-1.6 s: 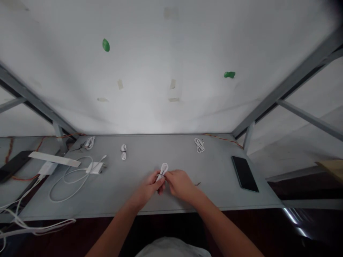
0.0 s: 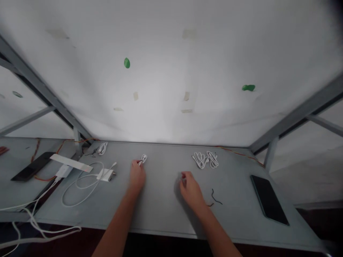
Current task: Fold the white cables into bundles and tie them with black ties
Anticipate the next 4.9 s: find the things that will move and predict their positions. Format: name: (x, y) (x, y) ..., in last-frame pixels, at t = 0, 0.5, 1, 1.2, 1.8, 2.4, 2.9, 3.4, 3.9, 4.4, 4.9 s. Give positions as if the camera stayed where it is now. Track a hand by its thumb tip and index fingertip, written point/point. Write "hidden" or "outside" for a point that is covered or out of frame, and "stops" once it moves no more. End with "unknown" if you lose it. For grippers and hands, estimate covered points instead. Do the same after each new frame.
white cable: (143, 160) (166, 178) (170, 183) (169, 184) (169, 185) (168, 186) (165, 186) (164, 186) (159, 185) (159, 192) (161, 193)
black twist tie: (142, 161) (166, 178) (170, 184) (170, 185) (170, 186) (171, 186) (169, 189) (169, 185) (173, 175) (172, 184) (170, 180)
left hand: (141, 164)/(141, 162) (165, 182)/(165, 179) (167, 186)/(168, 181) (167, 188)/(170, 184) (169, 185)/(165, 172) (164, 190)/(171, 190) (163, 188)/(167, 184) (168, 187)/(166, 183) (154, 175)/(155, 178) (171, 178)/(171, 181) (169, 178)/(171, 184)
right hand: (182, 180)/(180, 174) (169, 179)/(168, 180) (174, 182)/(173, 184) (171, 186)/(172, 183) (172, 183)/(172, 185) (171, 180)/(173, 182) (168, 186)/(169, 181) (175, 181)/(168, 180) (178, 171)/(180, 168) (172, 177)/(173, 173) (173, 179)/(169, 180)

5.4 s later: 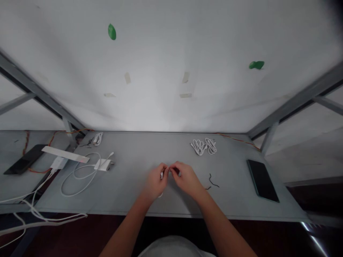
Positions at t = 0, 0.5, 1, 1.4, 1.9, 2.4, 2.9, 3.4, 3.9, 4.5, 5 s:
white cable: (161, 179) (156, 186) (151, 189) (151, 186) (157, 183) (163, 182) (168, 172) (166, 171) (169, 173) (168, 176) (169, 176)
black twist tie: (169, 168) (164, 179) (161, 185) (161, 172) (167, 174) (194, 168) (218, 170) (220, 172) stops
left hand: (169, 168)/(170, 173) (158, 166)/(159, 169) (157, 171)/(157, 175) (155, 166)/(155, 167) (163, 165)/(162, 166) (169, 164)/(167, 169) (168, 155)/(165, 156) (162, 160)/(164, 159) (165, 183)/(170, 178) (169, 172)/(170, 173) (170, 172)/(171, 173)
right hand: (172, 170)/(168, 172) (183, 168)/(180, 169) (217, 146)/(218, 148) (222, 148)/(223, 148) (172, 169)/(172, 170) (203, 168)/(205, 170) (215, 171)/(215, 171) (163, 172)/(164, 176) (165, 175)/(164, 179) (171, 175)/(170, 176) (170, 175)/(173, 173)

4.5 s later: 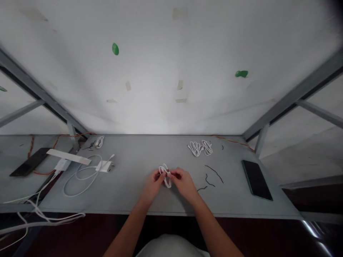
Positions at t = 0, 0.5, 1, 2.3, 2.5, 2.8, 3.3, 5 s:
white cable: (166, 176) (166, 177) (168, 174) (175, 172) (176, 173) (171, 175) (171, 177) (159, 162)
left hand: (167, 172)/(168, 173) (167, 172)/(168, 173) (167, 174)/(168, 174) (174, 173)/(171, 175) (173, 171)/(175, 176) (163, 170)/(159, 162) (167, 166)/(167, 168) (113, 150)/(114, 150)
right hand: (169, 175)/(168, 176) (167, 176)/(171, 174) (169, 175)/(171, 174) (172, 176)/(174, 174) (172, 174)/(175, 173) (177, 173)/(178, 176) (174, 175)/(176, 172) (219, 145)/(214, 144)

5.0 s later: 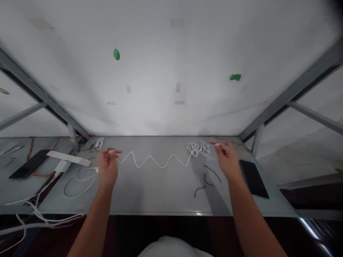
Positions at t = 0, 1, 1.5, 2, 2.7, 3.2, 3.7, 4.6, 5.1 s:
white cable: (158, 163) (163, 163) (165, 170) (167, 169) (171, 173) (173, 169) (172, 171) (169, 175) (169, 174)
black twist tie: (214, 172) (214, 172) (214, 172) (214, 172) (212, 171) (180, 164) (165, 171) (170, 174) (169, 172)
left hand: (114, 151)/(114, 151) (127, 160)/(127, 157) (151, 165)/(151, 167) (164, 165)/(166, 165) (167, 170)/(170, 172) (169, 167)/(170, 165) unknown
right hand: (216, 146)/(212, 145) (189, 163)/(188, 162) (176, 169)/(178, 165) (170, 158)/(167, 166) (208, 172)/(212, 171) (184, 168)/(184, 170) (172, 178)/(168, 179) (173, 174)/(171, 175) (170, 170)/(171, 175)

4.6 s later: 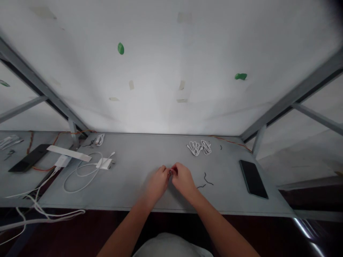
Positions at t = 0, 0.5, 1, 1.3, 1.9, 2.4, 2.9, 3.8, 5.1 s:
white cable: (170, 172) (169, 171) (170, 175) (171, 180) (171, 180) (168, 170) (165, 172) (162, 159) (162, 159)
black twist tie: (171, 171) (171, 169) (172, 174) (174, 178) (173, 179) (170, 172) (168, 166) (164, 160) (118, 150)
left hand: (169, 175)/(173, 174) (169, 168)/(169, 172) (173, 174)/(175, 171) (174, 179)/(176, 176) (175, 180)/(175, 177) (164, 178)/(169, 183) unknown
right hand: (174, 171)/(171, 172) (171, 168)/(172, 172) (175, 173)/(173, 175) (177, 178)/(172, 175) (177, 182)/(174, 184) (171, 173)/(171, 175) (169, 170)/(167, 172) (187, 166)/(185, 157) (176, 164)/(175, 154)

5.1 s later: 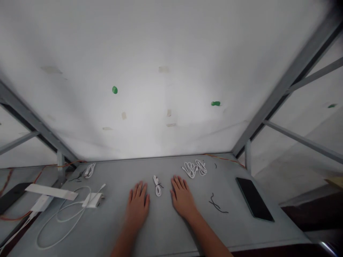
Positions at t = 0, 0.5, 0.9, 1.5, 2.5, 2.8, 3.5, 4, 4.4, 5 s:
white cable: (189, 169) (189, 169) (189, 169) (165, 190) (159, 192) (158, 192) (155, 189) (162, 208) (161, 206) (166, 197)
white cable: (158, 186) (158, 186) (137, 177) (107, 183) stops
left hand: (146, 195)/(147, 184) (148, 198)/(153, 184) (144, 190)/(147, 184) (164, 187)/(162, 195) (154, 186)/(151, 188) (154, 186)/(151, 189) (93, 182)/(98, 184) (156, 198)/(161, 197) (140, 191)/(143, 189) (162, 194)/(164, 198)
right hand: (172, 190)/(171, 179) (178, 188)/(178, 177) (191, 174)/(191, 171) (165, 195)/(166, 198) (182, 199)/(181, 199) (168, 203)/(169, 200) (215, 168)/(217, 171) (168, 200)/(165, 199) (180, 189)/(178, 187) (162, 201)/(164, 196)

